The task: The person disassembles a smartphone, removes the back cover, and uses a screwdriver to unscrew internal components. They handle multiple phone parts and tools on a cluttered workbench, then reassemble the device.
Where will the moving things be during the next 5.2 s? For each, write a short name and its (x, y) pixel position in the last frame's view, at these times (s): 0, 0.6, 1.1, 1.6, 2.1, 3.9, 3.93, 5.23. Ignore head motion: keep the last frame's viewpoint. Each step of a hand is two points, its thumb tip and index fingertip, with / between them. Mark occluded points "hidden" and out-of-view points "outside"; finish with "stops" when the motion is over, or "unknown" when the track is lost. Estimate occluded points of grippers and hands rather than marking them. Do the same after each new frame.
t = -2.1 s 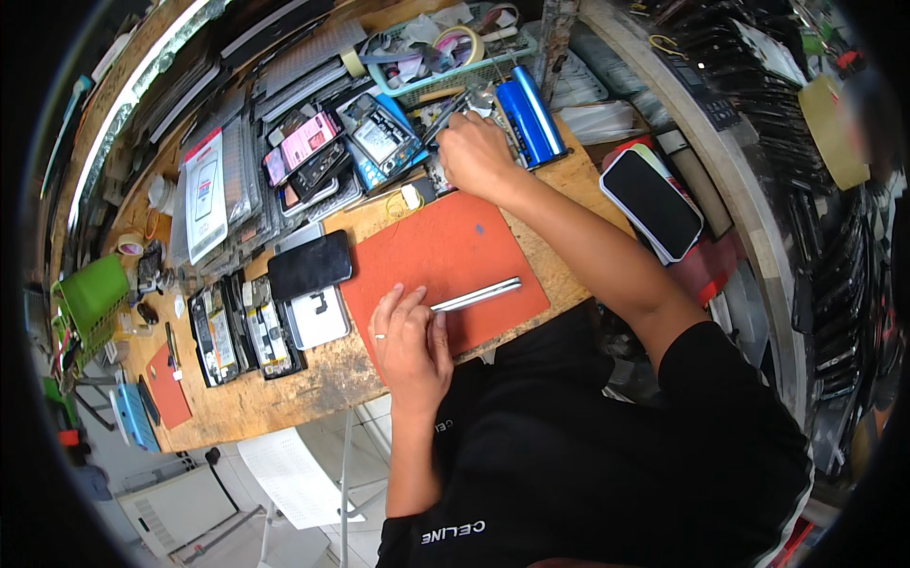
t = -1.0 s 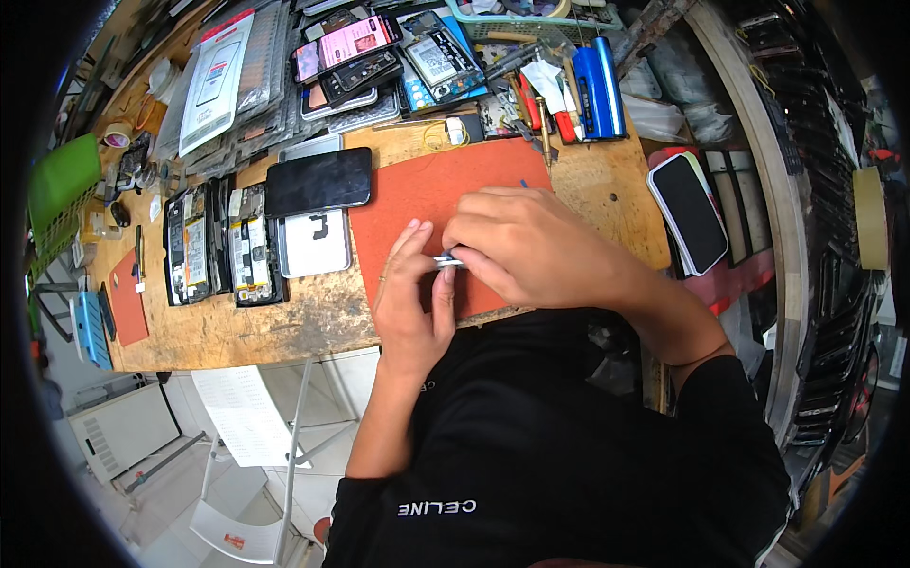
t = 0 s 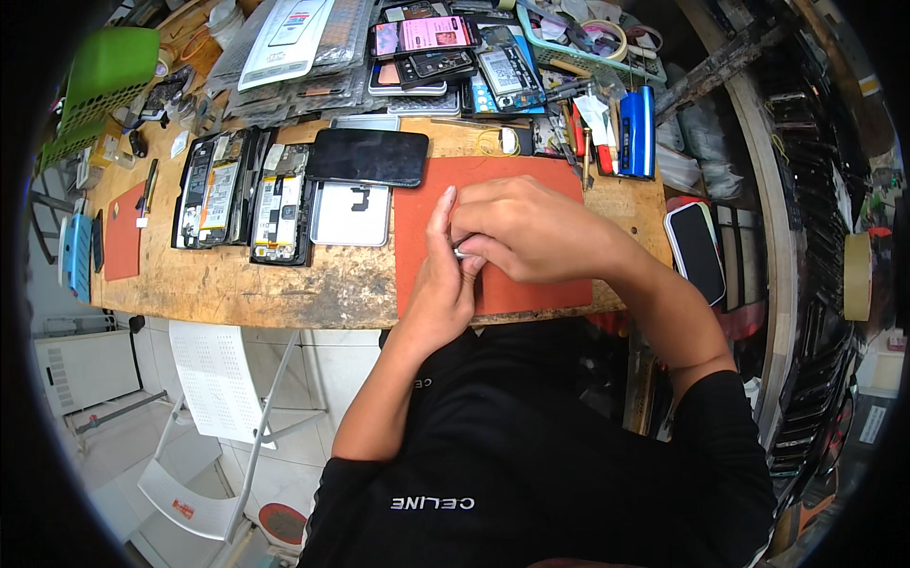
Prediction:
white smartphone body: (462, 251) (462, 251) (522, 233) (506, 252) (515, 245) (427, 229) (427, 229) (515, 195)
white phone back cover: hidden hidden (522, 233) (506, 252) (515, 245) (427, 229) (427, 229) hidden
thin dark metal pry pick: hidden hidden (464, 202) (464, 202) (464, 202) (443, 305) (443, 305) (544, 248)
clear needle-tip squeeze bottle: (118, 146) (118, 146) (118, 146) (180, 115) (222, 276) (578, 328) (580, 327) (630, 206)
left hand: (483, 251)/(444, 188) (479, 251)/(441, 185) (432, 239)/(409, 194) (191, 111)/(167, 108) (220, 248)/(218, 243) (399, 179)/(394, 135) (399, 181)/(394, 136) (531, 145)/(502, 126)
right hand: (469, 249)/(460, 238) (476, 248)/(469, 239) (540, 229)/(530, 208) (535, 245)/(530, 221) (471, 318)/(472, 264) (539, 340)/(555, 312) (541, 342)/(556, 314) (535, 261)/(541, 255)

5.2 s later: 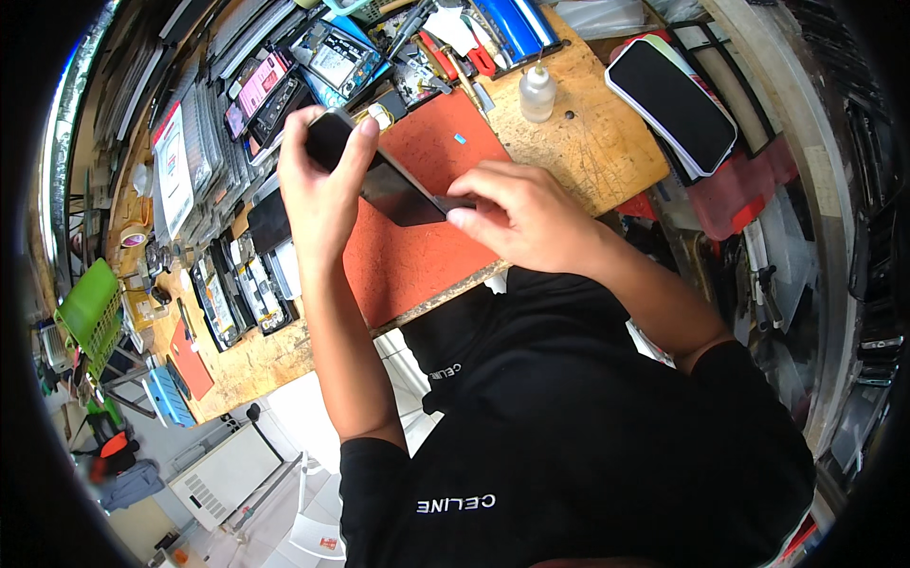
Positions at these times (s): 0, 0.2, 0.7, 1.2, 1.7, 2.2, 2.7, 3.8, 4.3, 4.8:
white smartphone body: (381, 177) (369, 189) (378, 194) (387, 209) (380, 226) (368, 228) (359, 233) (342, 231) stops
thin dark metal pry pick: (454, 203) hidden hidden hidden hidden hidden (432, 246) hidden (405, 242) (410, 240)
left hand: (372, 120)/(341, 122) (353, 150)/(314, 147) (406, 185)/(347, 170) (373, 187)/(317, 185) (372, 214)/(308, 209) (335, 207)/(293, 210) (325, 215)/(283, 218) (284, 215)/(269, 215) (288, 216)/(274, 218) (275, 223)/(271, 217)
right hand: (458, 218)/(468, 205) (451, 221)/(462, 218) (476, 242)/(475, 233) (459, 239)/(469, 239) (471, 260)/(466, 253) (464, 252)/(461, 245) (463, 259)/(463, 251) (429, 247)/(435, 239) (445, 254)/(449, 246) (434, 246)/(437, 242)

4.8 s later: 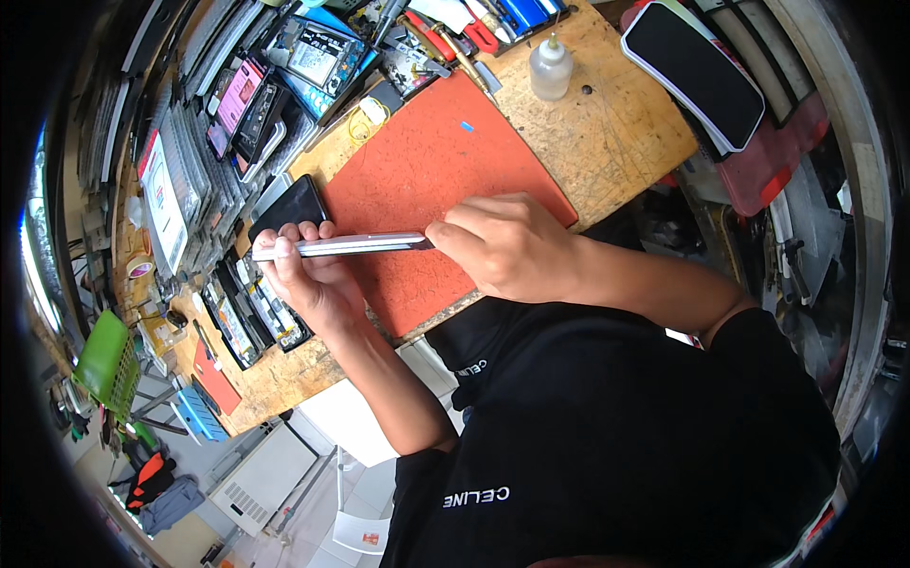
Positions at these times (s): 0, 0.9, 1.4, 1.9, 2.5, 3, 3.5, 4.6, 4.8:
white smartphone body: (344, 246) (407, 273) (410, 273) (412, 272) (411, 271) (405, 285) stops
thin dark metal pry pick: (424, 243) (471, 259) (453, 272) (475, 262) (464, 267) (480, 271) (481, 277) (479, 280) (477, 264)
clear needle-tip squeeze bottle: (550, 71) (550, 71) (550, 71) (550, 71) (550, 71) (550, 71) (515, 165) (500, 178) (525, 124)
left hand: (275, 244)/(271, 237) (390, 277)/(388, 283) (399, 283)/(399, 279) (403, 278)/(398, 275) (401, 276)/(398, 278) (443, 285)/(403, 299) (444, 288)/(402, 304) (438, 291)/(401, 310) (434, 278)/(394, 287)
right hand: (451, 248)/(453, 244) (498, 256)/(483, 239) (501, 277)/(508, 263) (493, 260)/(489, 248) (495, 268)/(497, 255) (542, 82)/(543, 27) (524, 188)/(483, 165) (505, 200)/(473, 183) (551, 133)/(518, 93)

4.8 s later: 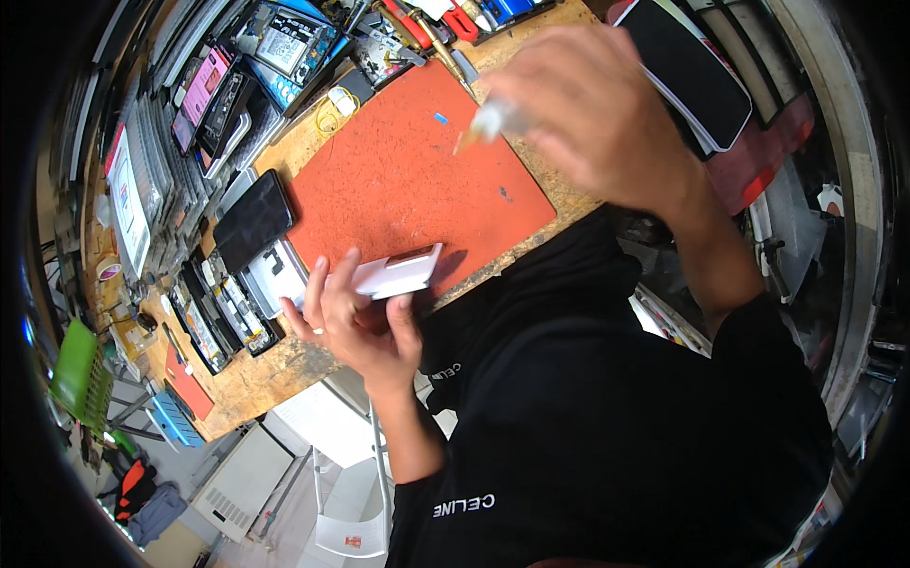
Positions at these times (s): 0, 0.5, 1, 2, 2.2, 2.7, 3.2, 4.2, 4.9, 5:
white smartphone body: (375, 283) (388, 226) (376, 255) (380, 270) (377, 269) (379, 271) (378, 272) (376, 278) stops
thin dark metal pry pick: (449, 264) (431, 183) (431, 242) (435, 252) (436, 254) hidden hidden hidden hidden hidden
clear needle-tip squeeze bottle: (505, 116) (573, 56) stops
left hand: (405, 279)/(362, 289) (385, 203)/(346, 206) (389, 255)/(352, 251) (391, 270)/(361, 276) (391, 268)/(360, 277) (394, 269)/(360, 277) (392, 269)/(359, 282) (395, 278)/(357, 274) (392, 283)/(361, 285) (393, 285)/(366, 297)
right hand: (531, 127)/(499, 83) (622, 66)/(655, 24) (448, 242)/(452, 236) (464, 257)/(457, 246) (461, 257)/(452, 244) (465, 268)/(468, 251) (467, 260)/(465, 250) (469, 266)/(470, 255) (468, 271)/(477, 260) (472, 271)/(478, 259)

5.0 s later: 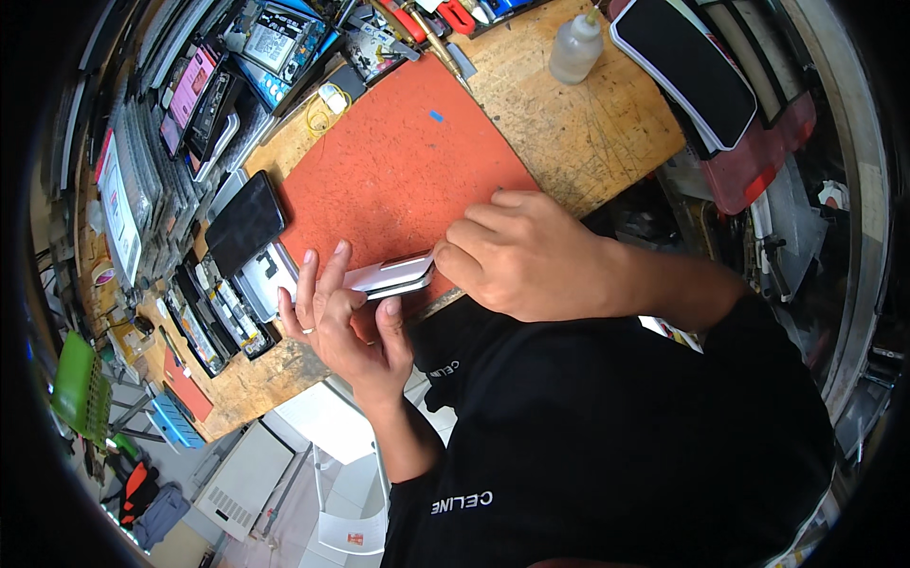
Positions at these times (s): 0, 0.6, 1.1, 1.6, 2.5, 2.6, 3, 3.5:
thin dark metal pry pick: hidden hidden hidden (438, 259) (437, 274) (444, 288) hidden hidden
left hand: (389, 288)/(362, 300) (391, 302)/(364, 309) (394, 297)/(372, 301) (392, 298)/(373, 297) (373, 304)/(366, 301) (372, 303)/(367, 302) (383, 295)/(378, 297) (383, 295)/(370, 287)
right hand: (470, 273)/(476, 261) (480, 276)/(487, 265) (475, 276)/(481, 258) (486, 270)/(483, 257) (491, 277)/(479, 259) (497, 289)/(486, 271) (486, 260)/(487, 250) (489, 261)/(489, 251)

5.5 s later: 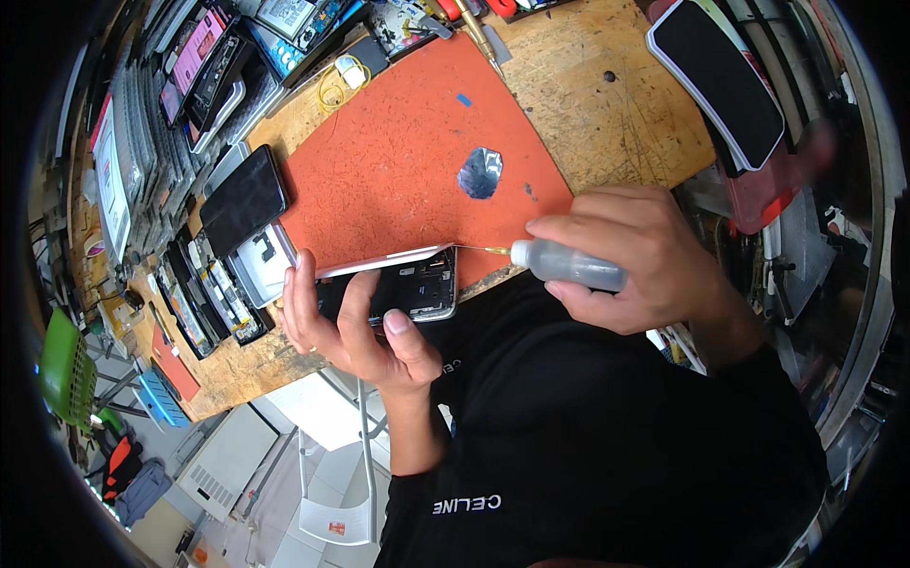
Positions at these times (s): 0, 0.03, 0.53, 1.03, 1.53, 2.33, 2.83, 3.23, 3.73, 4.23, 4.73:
white smartphone body: (385, 291) (385, 291) (386, 285) (393, 292) (389, 295) (399, 285) (410, 268) (422, 252) (404, 272) stops
white phone back cover: (382, 261) (382, 261) (381, 247) (380, 255) (359, 250) (363, 221) (354, 218) (379, 186) (392, 167) (395, 149) (419, 129)
clear needle-tip squeeze bottle: (572, 266) (571, 266) (621, 194) (624, 45) stops
left hand: (395, 312)/(366, 268) (395, 313)/(366, 268) (398, 311)/(368, 253) (408, 322)/(377, 259) (426, 327)/(372, 283) (438, 315)/(422, 313) (451, 298)/(433, 299) (462, 284)/(452, 283) (83, 375)/(59, 380) unknown
right hand: (564, 283)/(544, 231) (561, 284)/(543, 233) (616, 230)/(601, 158) (647, 61)/(712, 26) (426, 244)/(423, 220) (428, 196)/(435, 172) (415, 167)/(421, 158) (436, 134)/(437, 107) (445, 123)/(446, 103) (448, 108)/(445, 91) (448, 106)/(437, 85)

